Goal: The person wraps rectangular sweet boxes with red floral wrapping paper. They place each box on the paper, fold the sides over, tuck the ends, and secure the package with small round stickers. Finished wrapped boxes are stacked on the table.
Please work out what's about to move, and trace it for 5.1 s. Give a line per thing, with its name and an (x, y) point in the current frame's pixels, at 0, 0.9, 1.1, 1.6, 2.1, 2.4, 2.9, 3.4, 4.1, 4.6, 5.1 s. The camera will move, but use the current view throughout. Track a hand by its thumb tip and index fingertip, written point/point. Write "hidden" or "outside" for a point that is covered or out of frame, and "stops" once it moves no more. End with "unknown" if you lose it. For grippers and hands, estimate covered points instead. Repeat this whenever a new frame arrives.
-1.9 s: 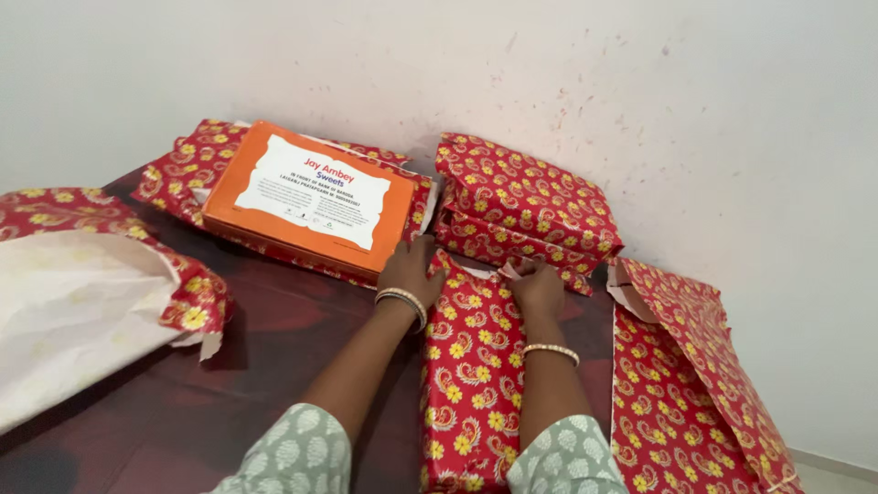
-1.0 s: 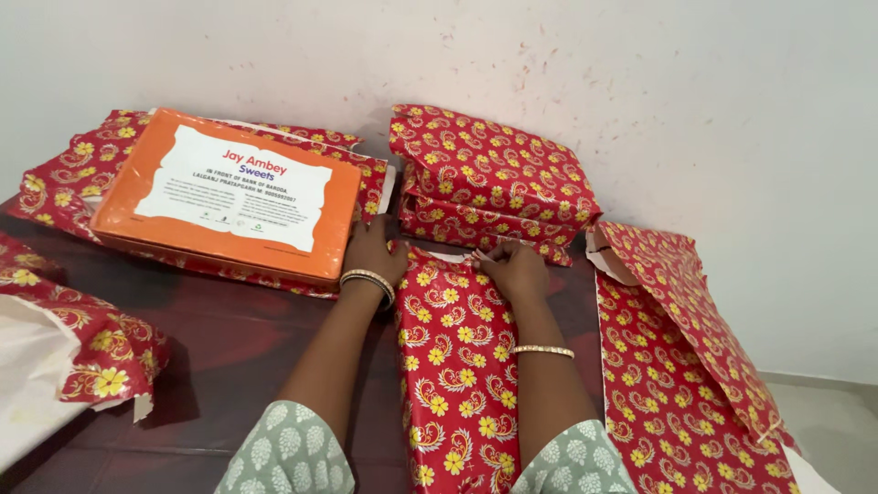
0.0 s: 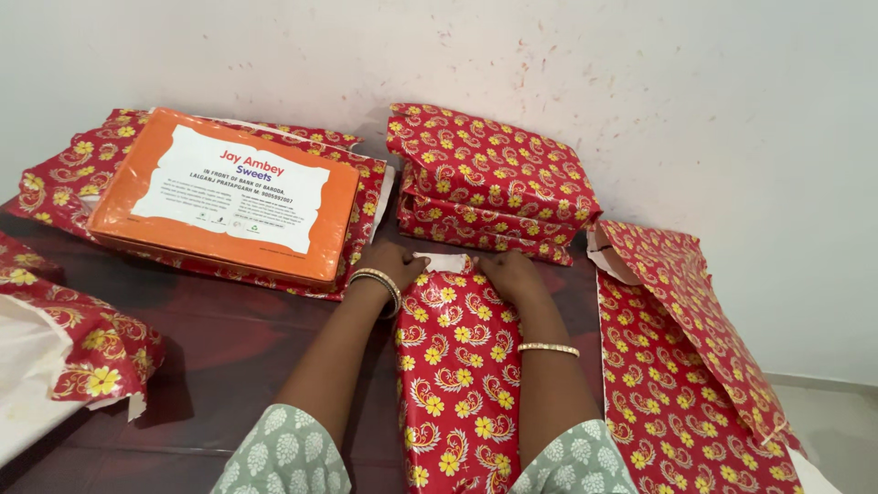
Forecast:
box wrapped in red floral paper: (458, 370) (463, 370) (463, 370) (463, 384) (465, 389) (489, 384) (585, 295) (512, 185) (528, 151) (515, 146) (515, 146)
torn red floral wrapping sheet: (679, 373) (679, 373) (679, 373) (679, 373) (679, 373) (679, 373) (679, 373) (679, 373) (679, 373) (679, 373) (681, 404)
left hand: (428, 262)/(411, 265) (428, 254)/(422, 243) (428, 265)/(423, 260) (429, 284)/(433, 281) outside/(399, 376) outside/(395, 388) (423, 364)/(455, 337) (447, 195)/(506, 207) (465, 209)/(514, 181) (414, 341)/(408, 285) (397, 325)/(385, 282)
right hand: (476, 261)/(489, 274) (479, 260)/(481, 258) (481, 262)/(478, 261) (472, 281)/(478, 277) (466, 281)/(476, 279) (509, 261)/(515, 259) (695, 269)/(729, 248) (601, 225)/(589, 226) (588, 222)/(618, 217) (522, 303)/(549, 274) (631, 342)/(654, 331)

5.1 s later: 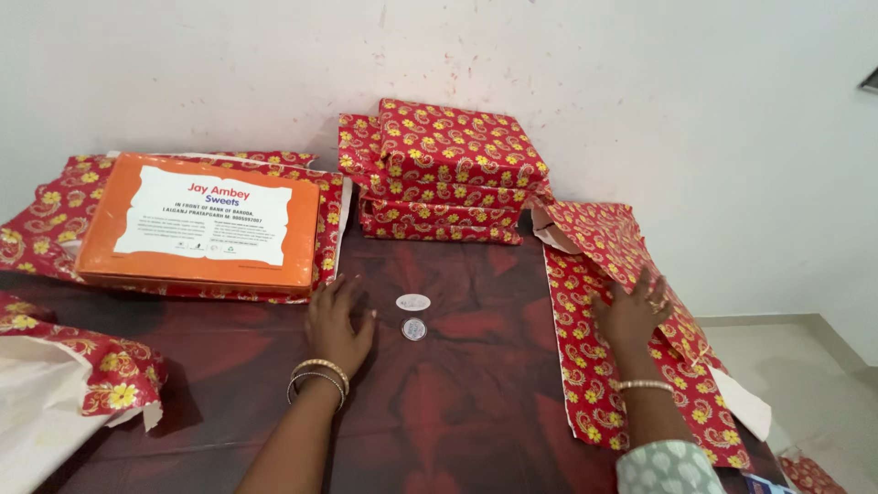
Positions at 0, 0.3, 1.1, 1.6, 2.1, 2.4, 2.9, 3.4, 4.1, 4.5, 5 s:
orange Jay Ambey sweet box: (203, 222) (203, 222) (203, 222) (203, 222) (203, 222) (193, 222) (203, 217) (199, 211) (177, 193) (134, 185) (144, 196)
torn red floral wrapping sheet: (638, 343) (636, 336) (651, 265) (610, 296) (599, 318) (594, 318) (590, 334) (641, 319) (652, 339) (486, 374) (486, 374)
left hand: (374, 315)/(356, 277) (372, 312)/(355, 275) (359, 288)/(338, 266) (386, 293)/(378, 266) (363, 285)/(345, 263) (274, 279)/(208, 274) (258, 267)/(192, 284) (225, 249)/(191, 267) (200, 251)/(196, 251) (172, 263)/(187, 254) (153, 269)/(169, 232)
right hand: (590, 298)/(609, 285) (561, 323)/(582, 316) (680, 219)/(664, 213) (733, 258)/(745, 249) (737, 325)/(764, 314) (738, 330)/(766, 311) (499, 451)/(483, 379) (724, 336)/(715, 327) (645, 319)/(680, 282) (370, 324)/(356, 282) (366, 321)/(370, 315)

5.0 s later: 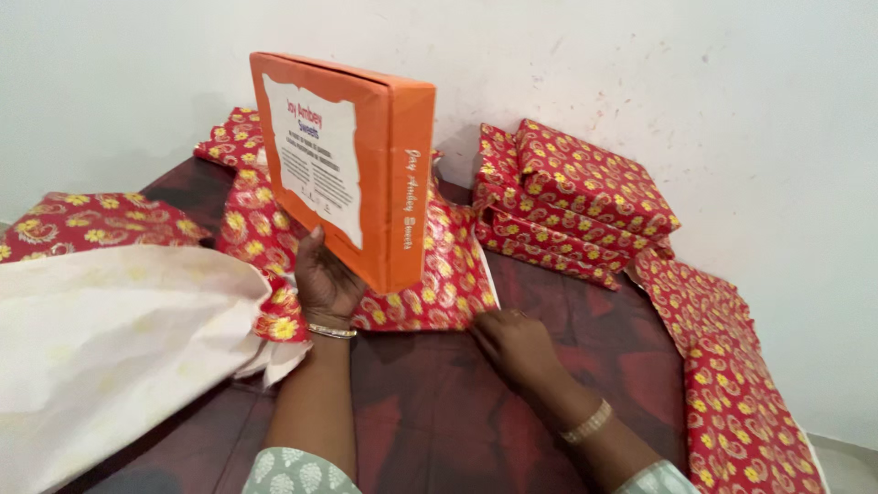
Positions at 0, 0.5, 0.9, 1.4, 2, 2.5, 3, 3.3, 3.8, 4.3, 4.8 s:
orange Jay Ambey sweet box: (336, 165) (338, 165) (361, 169) (381, 168) (355, 167) (357, 166) (387, 168) (407, 175) (424, 185) (429, 188) (409, 172)
red floral wrapping sheet with small hole: (412, 288) (527, 374) (528, 378) (522, 370) (616, 243) (609, 242) (575, 369) (560, 392) (518, 389) (510, 381) (533, 330)
left hand: (316, 230)/(332, 200) (326, 227)/(342, 201) (340, 225)/(352, 211) (351, 225)/(361, 211) (343, 227)/(353, 207) (343, 224)/(354, 207) (357, 226)/(368, 213) (368, 229)/(379, 216) (379, 235)/(386, 219) (379, 240)/(384, 220) (365, 232)/(380, 218)
right hand: (475, 332)/(479, 327) (607, 478)/(612, 458) (558, 330)/(561, 315) (556, 319)/(565, 314) (687, 194)/(687, 180) (678, 178)/(675, 179) outside (577, 476)/(556, 440) (545, 302)/(547, 285) (550, 282)/(562, 272) (590, 187)/(599, 182)

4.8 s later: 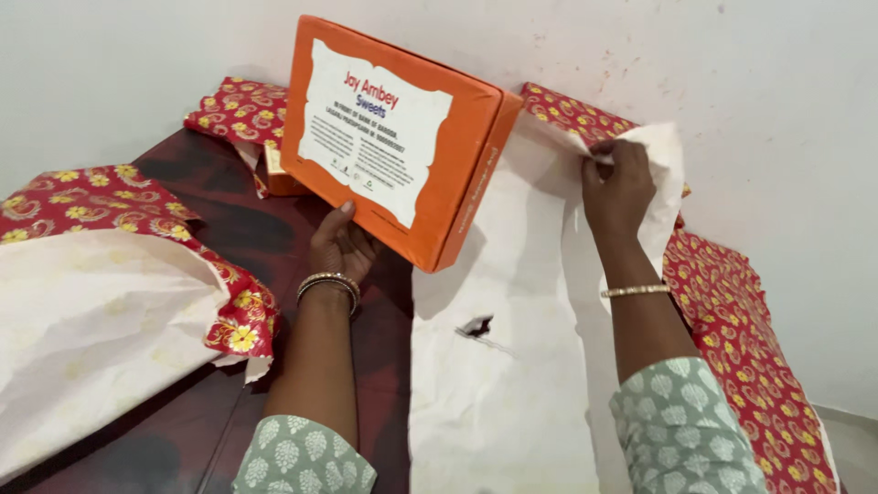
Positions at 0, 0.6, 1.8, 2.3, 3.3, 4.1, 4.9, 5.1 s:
orange Jay Ambey sweet box: (394, 140) (423, 148) (548, 307) (532, 342) (512, 339) (483, 359) (526, 372) (526, 372)
red floral wrapping sheet with small hole: (521, 309) (534, 285) (503, 388) (493, 288) (496, 294) (503, 325) (524, 304) (521, 310)
left hand: (346, 204)/(364, 189) (373, 217)/(374, 187) (472, 410)/(477, 409) (475, 460)/(473, 455) (456, 353)/(454, 338) (431, 365)/(420, 353) (431, 383)/(423, 360) (428, 380)/(423, 359)
right hand: (588, 159)/(597, 153) (541, 261)/(545, 226) (625, 307)/(608, 299) (613, 316)/(598, 302) (618, 391)/(607, 335) (607, 431)/(595, 426) (670, 320)/(675, 321) (669, 320)/(680, 306)

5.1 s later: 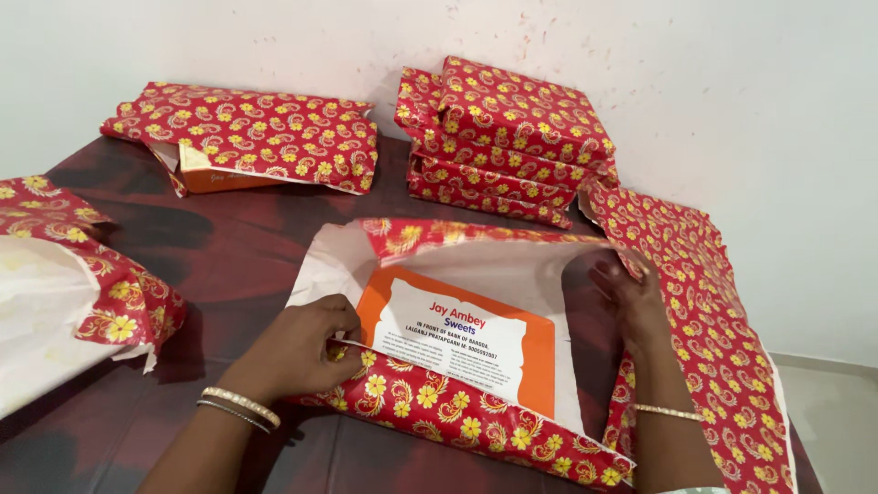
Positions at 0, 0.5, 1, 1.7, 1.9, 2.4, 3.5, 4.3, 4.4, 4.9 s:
orange Jay Ambey sweet box: (457, 338) (457, 338) (457, 338) (442, 330) stops
red floral wrapping sheet with small hole: (460, 281) (444, 275) (433, 259) (437, 255) (437, 255) (440, 259) (452, 260) (436, 259) (435, 254) (428, 257)
left hand: (355, 359)/(351, 340) (358, 363)/(351, 345) (354, 362)/(351, 342) (347, 359)/(338, 340) (344, 355)/(338, 339) (342, 350)/(340, 321) (346, 338)/(366, 294) (453, 431)/(461, 405) (453, 433)/(460, 408) (464, 441)/(466, 414)
right hand: (615, 272)/(628, 257) (516, 308)/(517, 260) (520, 335)/(516, 284) (545, 346)/(527, 298) (552, 334)/(540, 294) (560, 366)/(555, 365) (530, 411)/(539, 357) (516, 256)/(524, 224) (512, 235)/(520, 202) (504, 190)/(528, 149)

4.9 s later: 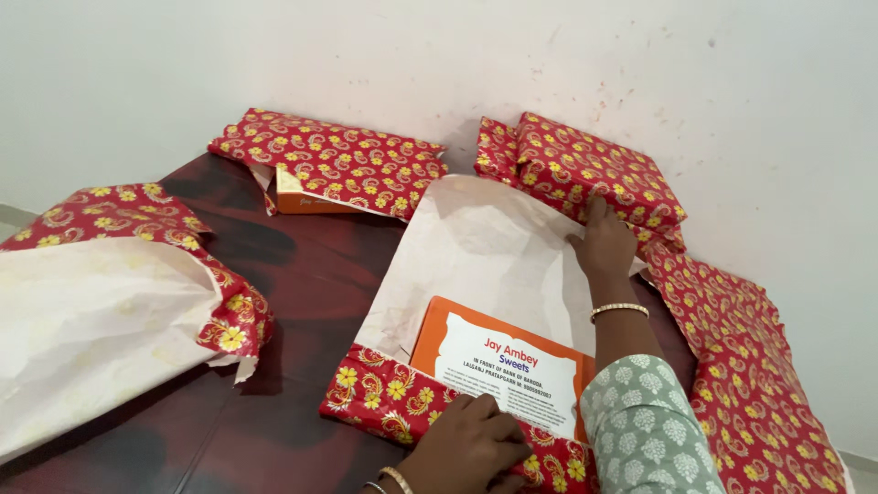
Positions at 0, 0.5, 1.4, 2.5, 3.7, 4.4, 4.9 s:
red floral wrapping sheet with small hole: (491, 295) (503, 302) (509, 352) (505, 360) (489, 340) (515, 245) (490, 342)
left hand: (521, 486)/(524, 459) (517, 488)/(529, 455) (504, 436)/(520, 406) (482, 442)/(475, 372) (452, 400)/(479, 353) (462, 364)/(469, 332) (468, 393)/(439, 317)
right hand: (566, 239)/(595, 203) (584, 246)/(598, 237) (553, 445)/(546, 433) (472, 370)/(474, 313) (559, 420)/(564, 365) (620, 382)/(650, 329) (545, 358)/(521, 366)

